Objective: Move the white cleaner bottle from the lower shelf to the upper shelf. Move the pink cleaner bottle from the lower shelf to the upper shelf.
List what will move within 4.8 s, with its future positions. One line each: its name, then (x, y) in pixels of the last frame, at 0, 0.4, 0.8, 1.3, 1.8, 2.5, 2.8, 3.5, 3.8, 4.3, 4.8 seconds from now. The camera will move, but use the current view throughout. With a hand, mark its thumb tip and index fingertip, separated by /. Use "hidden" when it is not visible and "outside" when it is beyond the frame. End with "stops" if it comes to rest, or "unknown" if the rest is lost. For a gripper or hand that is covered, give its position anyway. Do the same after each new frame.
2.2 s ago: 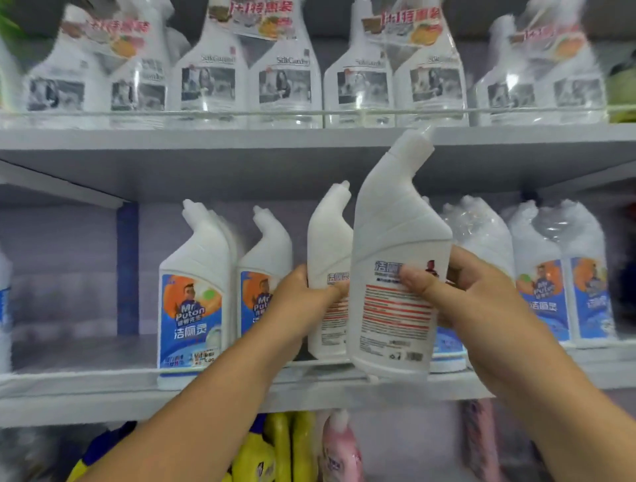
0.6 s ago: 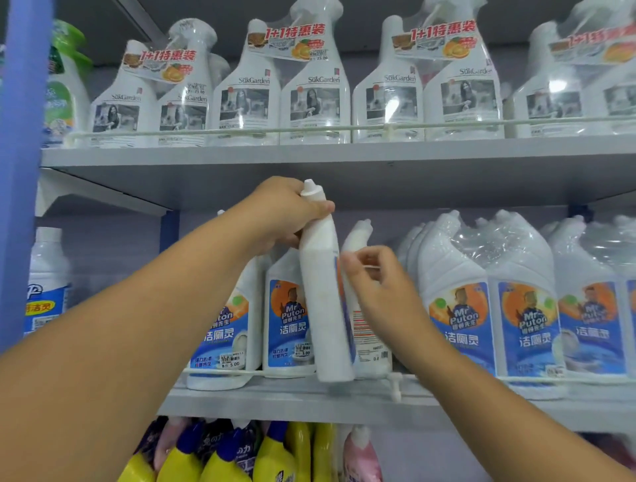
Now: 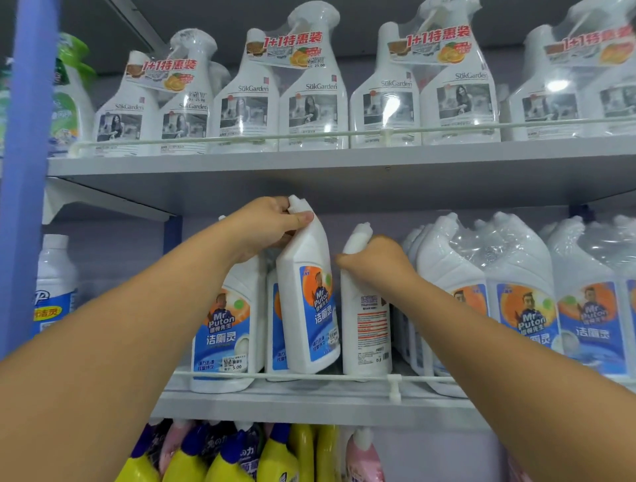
white angled-neck cleaner bottle: (308, 293) (306, 304) (305, 311) (304, 312) (291, 312) stops
white angled-neck cleaner bottle: (365, 306) (366, 309) (367, 310) (369, 309) (369, 309) (369, 309) (366, 306) (356, 312) (355, 311) (352, 310) (348, 308)
white angled-neck cleaner bottle: (227, 313) (227, 313) (227, 313) (227, 313) (210, 308) (211, 311) (216, 311) (224, 311) stops
left hand: (314, 216)/(311, 217) (306, 227)/(308, 222) (308, 230)/(319, 227) (231, 227)/(224, 209) (227, 280)/(228, 286) (229, 319)/(213, 303) (231, 335)/(213, 314) (223, 342)/(213, 325) (220, 341)/(213, 325) (220, 327)/(208, 316) (237, 339)/(205, 300)
right hand: (336, 254)/(356, 260) (348, 252)/(359, 254) (356, 230)/(364, 239) (355, 239)/(360, 210) (264, 324)/(300, 306) (277, 320)/(304, 311) (351, 275)/(387, 249) (341, 307)/(351, 302) (341, 324)/(350, 313) (343, 329)/(347, 320) (367, 334)/(383, 309)

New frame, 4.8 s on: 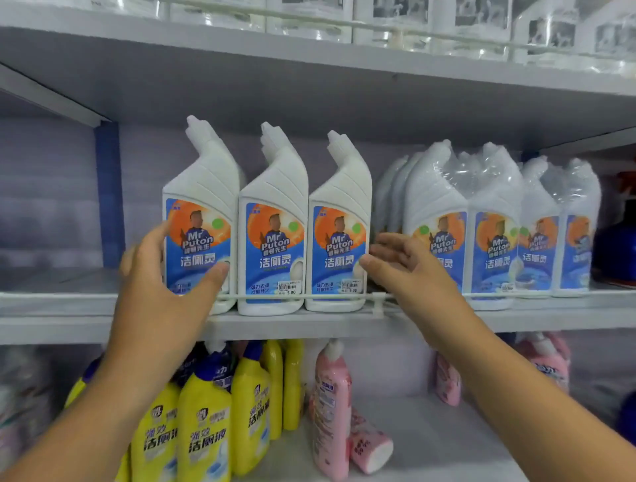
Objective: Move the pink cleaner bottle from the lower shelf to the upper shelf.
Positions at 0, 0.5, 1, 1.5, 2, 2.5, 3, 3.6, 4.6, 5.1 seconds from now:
pink cleaner bottle: (332, 412) (332, 412) (332, 412) (326, 408) (339, 400) (359, 393) (365, 380) stops
pink cleaner bottle: (366, 440) (366, 440) (366, 440) (361, 436) (401, 390) (420, 388) (445, 380) stops
pink cleaner bottle: (545, 370) (545, 370) (545, 370) (545, 370) (545, 370) (545, 370) (544, 395) (443, 411) (441, 398) (441, 398)
pink cleaner bottle: hidden hidden hidden hidden hidden hidden (538, 352) (534, 384) (522, 386) (520, 386)
pink cleaner bottle: (448, 378) (448, 378) (448, 378) (448, 378) (448, 378) (448, 378) (448, 378) (448, 378) (464, 363) (463, 373)
left hand: (223, 262)/(180, 220) (371, 415)/(343, 388) (367, 441)/(337, 425) (340, 428)/(325, 402) (353, 408)/(338, 396) (366, 396)/(343, 397) (507, 437)/(495, 415) (445, 433)/(424, 405) (479, 358)/(448, 349) (473, 380)/(442, 368)
right hand: (361, 258)/(373, 236) (487, 392)/(484, 371) (424, 463)/(419, 461) (341, 432)/(352, 435) (389, 413)/(402, 388) (405, 423)/(405, 399) (542, 430)/(544, 408) (532, 413)/(539, 394) (522, 415)/(533, 389) (522, 417)/(530, 389)

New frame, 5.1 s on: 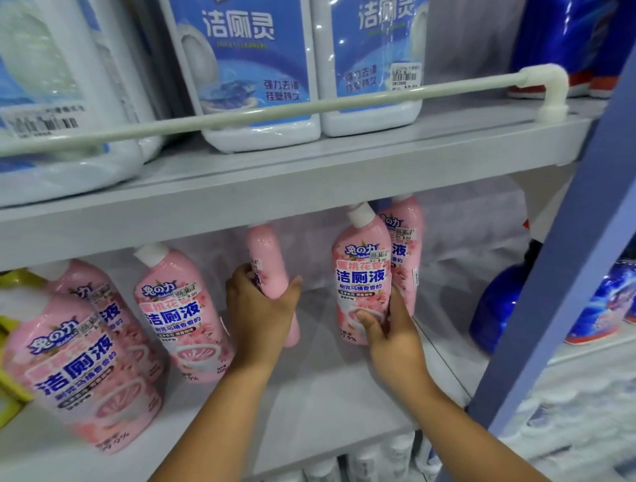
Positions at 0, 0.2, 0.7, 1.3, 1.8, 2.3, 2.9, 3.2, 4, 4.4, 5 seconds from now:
pink cleaner bottle: (184, 314) (184, 314) (184, 314) (184, 314) (184, 314) (184, 314) (184, 314) (184, 314) (184, 314) (184, 314) (161, 322)
pink cleaner bottle: (79, 370) (79, 370) (79, 370) (79, 370) (79, 370) (79, 370) (79, 370) (79, 370) (79, 370) (79, 370) (62, 377)
pink cleaner bottle: (363, 278) (353, 275) (328, 264) (322, 257) (315, 256) (315, 256) (315, 256) (315, 256) (314, 254) (319, 254) (336, 236)
pink cleaner bottle: (403, 253) (403, 253) (403, 253) (403, 253) (393, 255) (357, 248) (352, 244) (353, 242) (343, 243) stops
pink cleaner bottle: (272, 278) (271, 277) (269, 278) (256, 270) (257, 268) (257, 270) (257, 267) (257, 268) (264, 266) (269, 264) (264, 255)
left hand: (300, 281)/(261, 270) (299, 308)/(259, 268) (303, 312)/(254, 281) (291, 296)/(236, 278) (288, 297)/(241, 276) (288, 298)/(243, 277) (288, 299)/(242, 278) (287, 297)/(241, 277) (278, 286)/(243, 271) (283, 283)/(249, 264) (98, 404)/(51, 384)
right hand: (363, 315)/(380, 279) (356, 312)/(368, 283) (336, 287)/(337, 268) (326, 281)/(326, 261) (387, 277)/(418, 265) (366, 254)/(369, 244) (359, 262)/(362, 256) (348, 261)/(354, 259) (292, 282)/(336, 259) (300, 275)/(332, 261) (192, 346)/(203, 315)

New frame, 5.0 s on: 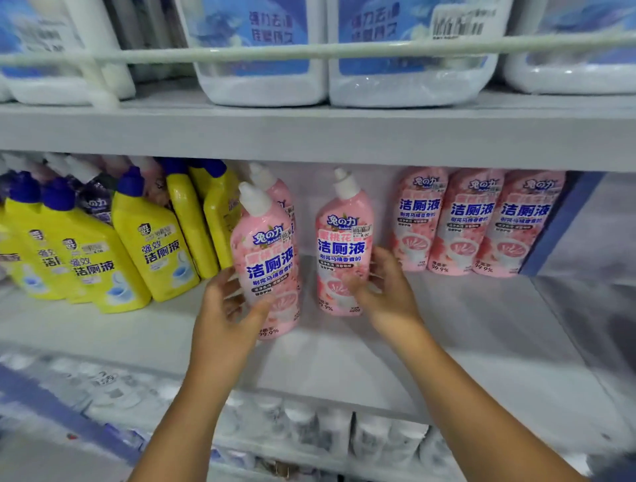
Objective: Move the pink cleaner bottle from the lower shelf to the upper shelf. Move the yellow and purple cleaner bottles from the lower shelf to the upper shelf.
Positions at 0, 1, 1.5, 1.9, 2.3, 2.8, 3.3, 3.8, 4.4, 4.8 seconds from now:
pink cleaner bottle: (278, 204) (278, 204) (278, 204) (278, 204) (284, 239) (422, 234) (419, 224) stops
pink cleaner bottle: (344, 248) (537, 250) (527, 238) (533, 240) (532, 234) (534, 238) (531, 234) stops
pink cleaner bottle: (266, 266) (460, 243) (464, 234) (469, 236) stops
left hand: (274, 297)/(245, 269) (464, 268)/(453, 244) (458, 276)/(446, 255) (374, 259)/(362, 245) (299, 264)/(279, 244) (423, 260)/(415, 233) (424, 255)/(408, 225) (417, 261)/(412, 241) (464, 262)/(408, 224) (445, 258)/(419, 229)
right hand: (343, 279)/(356, 255) (528, 277)/(560, 249) (521, 266)/(540, 246) (520, 263)/(528, 248) (509, 266)/(525, 249) (502, 267)/(528, 245) (473, 268)/(544, 247) (495, 263)/(534, 248) (498, 262)/(539, 247) (501, 266)/(542, 251)

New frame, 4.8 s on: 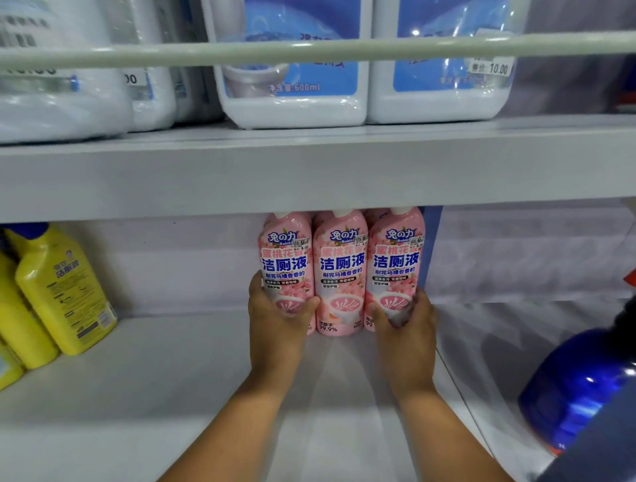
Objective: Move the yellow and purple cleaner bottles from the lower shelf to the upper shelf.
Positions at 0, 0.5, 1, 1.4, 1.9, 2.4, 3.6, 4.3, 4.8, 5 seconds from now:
pink cleaner bottle: (288, 270) (294, 282) stops
pink cleaner bottle: (395, 266) (387, 282) stops
yellow bottle with blue cap: hidden outside outside outside outside (130, 286) (117, 276) stops
yellow bottle with blue cap: outside outside outside outside (19, 326) (186, 284) (74, 253) stops
yellow bottle with blue cap: hidden outside outside outside outside outside outside (34, 312) (49, 281) (49, 281)
purple cleaner bottle: hidden hidden outside outside outside outside outside (84, 324) (90, 317) (108, 313)
left hand: (319, 302)/(285, 275) (191, 318)/(156, 305) outside outside outside (128, 281)/(117, 263) outside (63, 294)/(66, 264) outside outside
right hand: (373, 303)/(409, 282) (302, 316)/(332, 296) outside outside (6, 309)/(20, 268) (178, 261)/(201, 238) outside (105, 306)/(120, 276) (78, 311)/(129, 291) (96, 321)/(144, 300)

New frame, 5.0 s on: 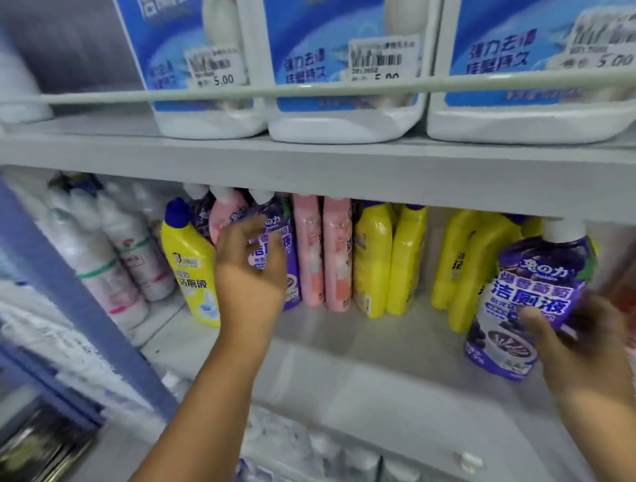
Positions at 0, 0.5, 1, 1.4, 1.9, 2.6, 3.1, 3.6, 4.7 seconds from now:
yellow bottle with blue cap: (192, 266) (193, 269) (187, 276) (272, 289) (409, 292) (409, 289) (358, 268) stops
purple cleaner bottle: (276, 253) (276, 253) (265, 258) (361, 281) (449, 295) (447, 257) (445, 225) stops
pink cleaner bottle: (227, 214) (227, 214) (227, 214) (227, 214) (227, 214) (227, 214) (219, 244) (215, 254) (244, 286)
pink cleaner bottle: hidden hidden (262, 222) (262, 222) (262, 222) (262, 222) (262, 222) (280, 240) (317, 287)
left hand: (271, 236)/(266, 224) (189, 234)/(167, 218) (200, 280)/(182, 246) (285, 296)/(271, 257) (419, 285)/(405, 245) (414, 290)/(402, 274) (228, 254)/(206, 241) (227, 268)/(211, 257) (249, 330)/(255, 295)
right hand: (522, 307)/(544, 292) (274, 211)/(276, 202) (246, 208)/(256, 199) (368, 207)/(367, 208) (446, 267)/(444, 266) (415, 239)/(433, 213) (284, 234)/(288, 214) (264, 193)/(275, 191) (294, 300)/(317, 274)

